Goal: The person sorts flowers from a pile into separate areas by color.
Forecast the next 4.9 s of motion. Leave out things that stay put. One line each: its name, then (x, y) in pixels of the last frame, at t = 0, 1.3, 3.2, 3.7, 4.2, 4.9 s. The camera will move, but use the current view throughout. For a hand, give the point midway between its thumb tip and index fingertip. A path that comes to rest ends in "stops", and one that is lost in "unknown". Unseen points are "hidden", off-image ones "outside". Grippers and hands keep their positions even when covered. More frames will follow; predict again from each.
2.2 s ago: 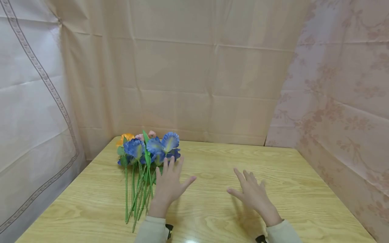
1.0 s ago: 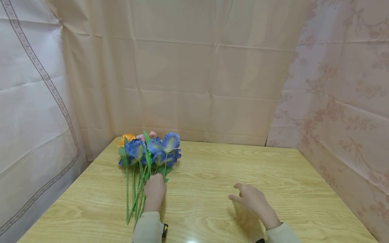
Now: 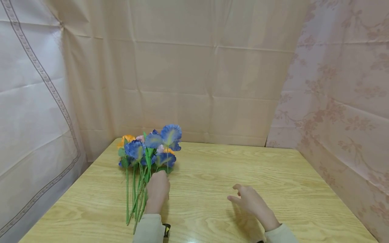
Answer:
blue iris flower: (167, 143) (205, 150) (281, 159) (279, 159) (277, 159) (274, 159)
left hand: (169, 179) (209, 190) (211, 197) (210, 198) (210, 198) (196, 188)
right hand: (231, 193) (207, 197) (290, 184) unknown

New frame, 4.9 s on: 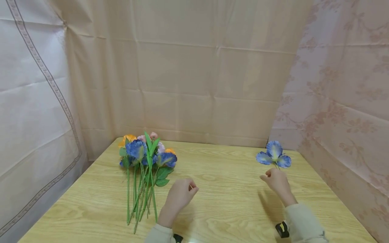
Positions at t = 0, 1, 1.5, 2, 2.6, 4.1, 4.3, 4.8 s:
pink tulip with green leaves: (150, 147) (150, 147) (151, 150) (155, 148) (185, 150) (214, 155) (223, 149) (243, 148)
left hand: (197, 189) (149, 186) (149, 188) (156, 177) (193, 186) (215, 197) stops
right hand: (265, 179) (242, 182) (241, 183) (237, 184) (220, 192) (219, 197) (227, 190) (248, 184)

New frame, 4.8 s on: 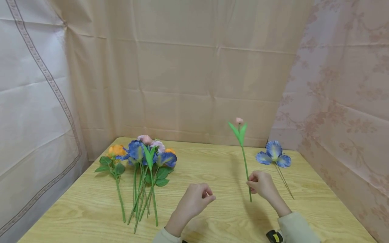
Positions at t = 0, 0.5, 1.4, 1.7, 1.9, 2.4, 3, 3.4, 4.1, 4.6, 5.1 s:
pink tulip with green leaves: (243, 148) (246, 161) (242, 171) (241, 172) stops
orange rose with leafy stem: (115, 173) (115, 173) (115, 173) (115, 173) (115, 173) (115, 173) (115, 173) (115, 173) (116, 173) (116, 173) (120, 159)
left hand: (215, 198) (215, 199) (215, 201) (214, 201) (215, 201) (214, 202) (168, 176) (135, 178) (124, 200) (121, 203) unknown
right hand: (248, 184) (254, 190) (254, 198) (254, 198) (254, 198) (253, 198) (248, 196) (247, 198) (246, 199) stops

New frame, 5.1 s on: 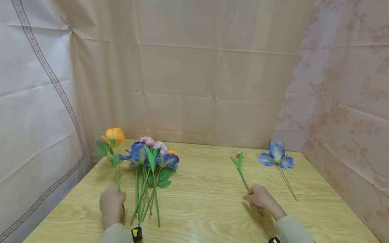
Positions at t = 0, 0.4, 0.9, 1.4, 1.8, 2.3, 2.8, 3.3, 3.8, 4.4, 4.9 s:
orange rose with leafy stem: (123, 160) (127, 147) (161, 142) (185, 144) (199, 150) (209, 154) (213, 155) (213, 160) (215, 167) (216, 176) (215, 177)
right hand: (246, 200) (243, 196) (236, 193) (226, 195) (217, 200) (209, 208) (211, 210) (214, 207) (218, 206) (221, 208) (220, 209)

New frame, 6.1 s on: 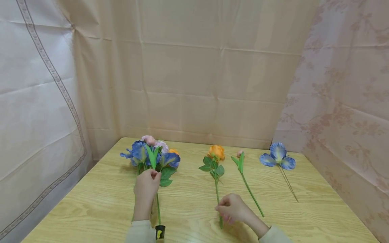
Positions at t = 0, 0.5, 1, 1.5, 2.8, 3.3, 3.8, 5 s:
blue iris flower: (142, 157) (142, 157) (142, 157) (142, 157) (142, 143) (154, 138) (181, 143) (221, 147)
left hand: (161, 175) (147, 186) (147, 190) (148, 191) (149, 176) (164, 173) (189, 180) (210, 194)
right hand: (216, 210) (214, 210) (214, 211) (214, 211) (214, 213) (214, 212) (212, 205) (227, 194)

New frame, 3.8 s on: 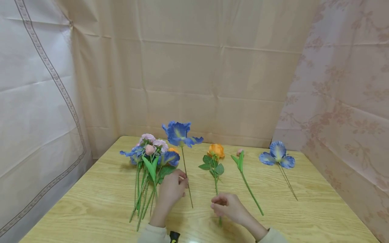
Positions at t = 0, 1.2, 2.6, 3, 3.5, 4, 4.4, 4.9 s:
blue iris flower: (181, 142) (221, 146) (274, 158) (273, 160) (273, 165) stops
left hand: (189, 179) (210, 193) (208, 197) (208, 199) (206, 198) (200, 193) (183, 183) (161, 181)
right hand: (212, 203) (227, 193) (281, 191) (281, 194) (281, 194) (273, 187) (260, 184) (255, 187)

